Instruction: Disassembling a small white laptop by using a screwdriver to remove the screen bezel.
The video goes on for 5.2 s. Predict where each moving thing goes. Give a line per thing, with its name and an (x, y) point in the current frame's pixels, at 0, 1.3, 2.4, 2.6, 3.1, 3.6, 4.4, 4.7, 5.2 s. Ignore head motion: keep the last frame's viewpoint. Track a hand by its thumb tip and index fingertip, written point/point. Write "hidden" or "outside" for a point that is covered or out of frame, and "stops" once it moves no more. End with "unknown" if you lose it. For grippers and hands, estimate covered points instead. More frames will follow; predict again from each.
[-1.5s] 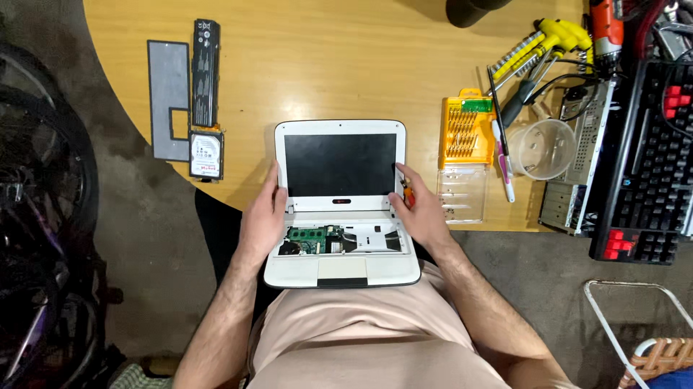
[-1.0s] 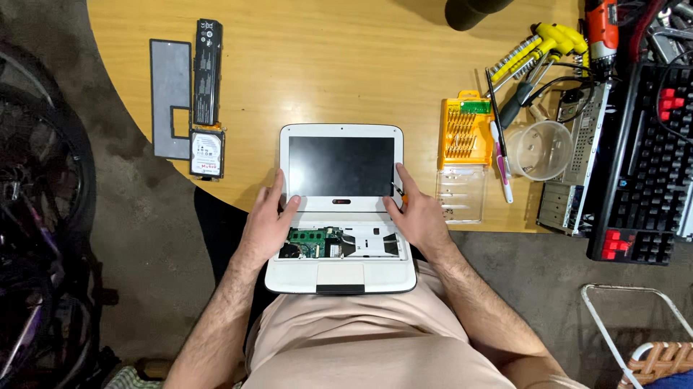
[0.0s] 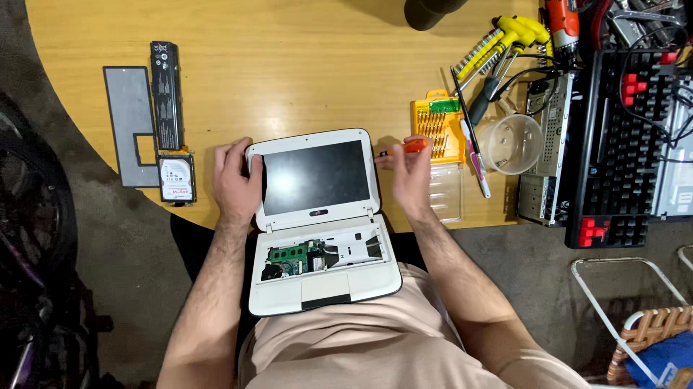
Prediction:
orange-handled screwdriver: (405, 148) (394, 151) (392, 158) (388, 137) (373, 125) (368, 140) (373, 168) (380, 182) (375, 164)
left hand: (259, 156)/(250, 139) (252, 159)/(250, 145) (250, 163)/(246, 145) (249, 174)/(236, 160) (240, 181)/(241, 187) (237, 182)/(233, 183) stops
right hand: (397, 146)/(403, 139) (380, 152)/(391, 146) (380, 156)/(386, 152) (377, 137)/(386, 133) (360, 126)/(369, 120) (355, 136)/(363, 134) (361, 163)/(371, 164) (367, 179)/(377, 176) (361, 170)/(368, 165)

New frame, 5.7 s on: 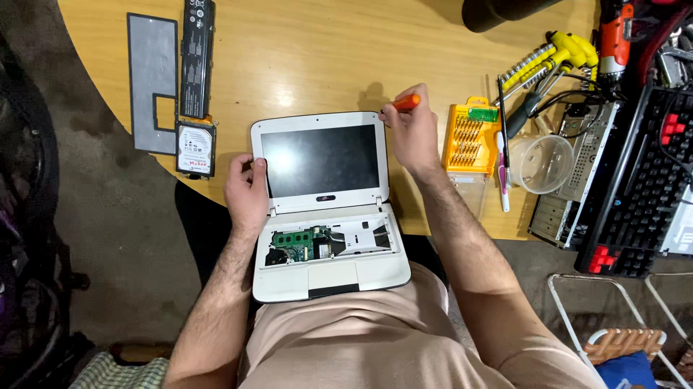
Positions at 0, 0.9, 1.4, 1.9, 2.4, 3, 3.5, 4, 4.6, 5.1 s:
orange-handled screwdriver: (402, 105) (403, 150) (407, 172) (398, 147) (373, 163) (426, 133) (413, 106) (402, 96) (279, 104) (263, 141)
left hand: (260, 159)/(255, 157) (260, 163)/(255, 161) (260, 161)/(257, 160) (260, 157)/(254, 140) (261, 156)/(253, 139) (261, 161)/(253, 143) (257, 146)/(253, 129) (257, 146)/(258, 129) (256, 174)/(260, 164) (267, 212)/(270, 208)
right hand: (389, 105)/(399, 100) (390, 139)/(401, 143) (394, 163)/(408, 166) (384, 150)/(394, 150) (379, 160)/(377, 158) (411, 133)/(420, 121) (398, 106)/(410, 98) (386, 104)/(398, 91) (264, 112)/(270, 97) (251, 161)/(255, 144)

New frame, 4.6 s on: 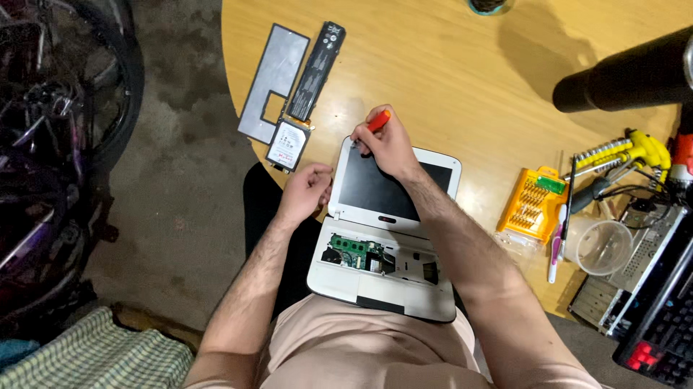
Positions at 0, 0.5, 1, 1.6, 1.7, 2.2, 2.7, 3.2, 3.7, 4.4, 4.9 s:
small white laptop: (386, 230) (387, 228) (387, 228) (386, 227) (387, 227) (388, 229) (387, 229) (386, 230) (386, 230) (401, 233) (404, 236)
orange-handled screwdriver: (374, 125) (350, 152) (339, 165) (330, 158) (331, 154) (339, 119) (350, 113) (334, 124) (329, 108) (340, 109) (349, 111)
left hand: (328, 180)/(333, 172) (327, 216)/(330, 213) (340, 211)/(333, 223) (342, 214)/(338, 219) (343, 213)/(338, 219) (342, 215)/(341, 217) (341, 216)/(336, 221) (343, 213)/(332, 223) (337, 211)/(327, 190) (356, 144)/(363, 148) (358, 153)/(363, 148)
right hand: (359, 128)/(368, 117) (334, 167)/(342, 153) (325, 182)/(334, 169) (318, 176)/(326, 163) (318, 172)/(326, 159) (325, 136)/(335, 124) (335, 127)/(345, 115) (326, 138)/(336, 128) (322, 126)/(335, 114) (333, 124)/(344, 124) (344, 125)/(353, 124)

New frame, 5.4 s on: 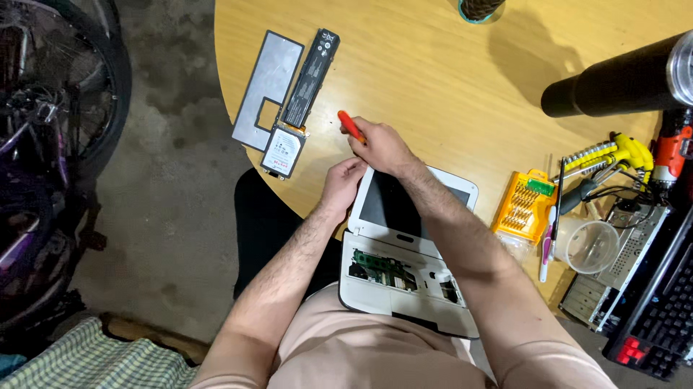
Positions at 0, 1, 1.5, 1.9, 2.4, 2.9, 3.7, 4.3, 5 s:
small white laptop: (407, 246) (408, 247) (408, 246) (408, 245) (408, 243) (405, 241) (376, 240) stops
orange-handled screwdriver: (353, 129) (361, 119) (359, 118) (365, 107) (482, 166) (472, 163) (457, 169) (472, 170) (476, 174)
left hand: (364, 164)/(368, 159) (376, 180)/(369, 157) (379, 180)/(374, 158) (379, 178)/(372, 162) (380, 177)/(369, 167) (360, 182)/(361, 163) (393, 173)/(385, 161) (422, 175)/(402, 167) (428, 175)/(413, 171)
right hand: (346, 137)/(345, 130) (351, 125)/(366, 137) (352, 126)/(366, 141) (355, 117)/(369, 131) (472, 175)/(479, 184) (464, 165)/(464, 173) (452, 173)/(446, 178) (464, 174)/(456, 173) (471, 175)/(457, 180)

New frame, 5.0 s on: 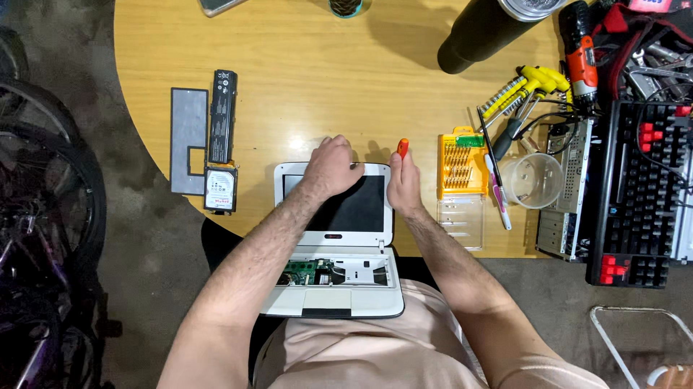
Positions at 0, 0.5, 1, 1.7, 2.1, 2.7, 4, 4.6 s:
orange-handled screwdriver: (403, 150) (413, 126) (404, 137) (398, 145) (413, 174) (413, 201) (236, 225) (235, 215)
left hand: (362, 166)/(349, 167) (360, 171)/(350, 163) (379, 177)/(372, 166) (360, 162)/(342, 156) (364, 162)/(347, 158) (368, 161)/(346, 157) (263, 179)/(281, 170) (274, 167)/(285, 166)
right hand: (397, 153)/(389, 162) (406, 128)/(399, 139) (392, 138)/(406, 121) (389, 142)/(398, 130) (408, 169)/(418, 163) (406, 196)/(415, 190) (241, 236)/(246, 226) (238, 225)/(247, 214)

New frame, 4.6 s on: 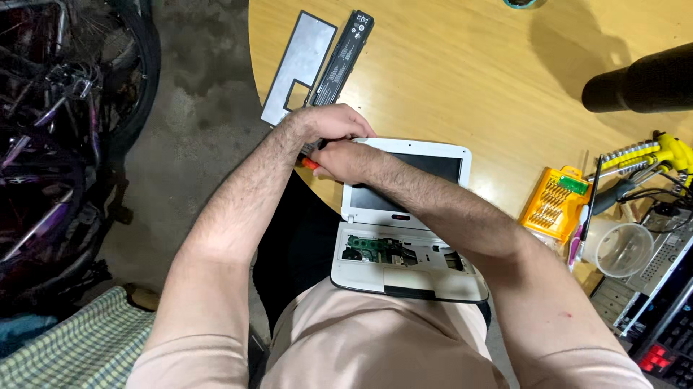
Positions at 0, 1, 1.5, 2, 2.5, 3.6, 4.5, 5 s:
small white laptop: (404, 221) (401, 222) (399, 219) (401, 222) (412, 205) stops
orange-handled screwdriver: (312, 164) (445, 146) (478, 196) (477, 201) (493, 211) (495, 196) (388, 157) (383, 160)
left hand: (369, 133)/(377, 135) (352, 144)/(349, 139) (346, 182)/(332, 188) (347, 208)/(336, 175) (358, 191)/(348, 151) (371, 198)/(365, 183) stops
right hand: (312, 175)/(322, 167) (435, 155)/(429, 160) (458, 200)/(471, 196) (459, 201)/(471, 203) (476, 203)/(486, 206) (489, 193)/(488, 190) (378, 157)/(396, 139) (379, 174)/(380, 146)

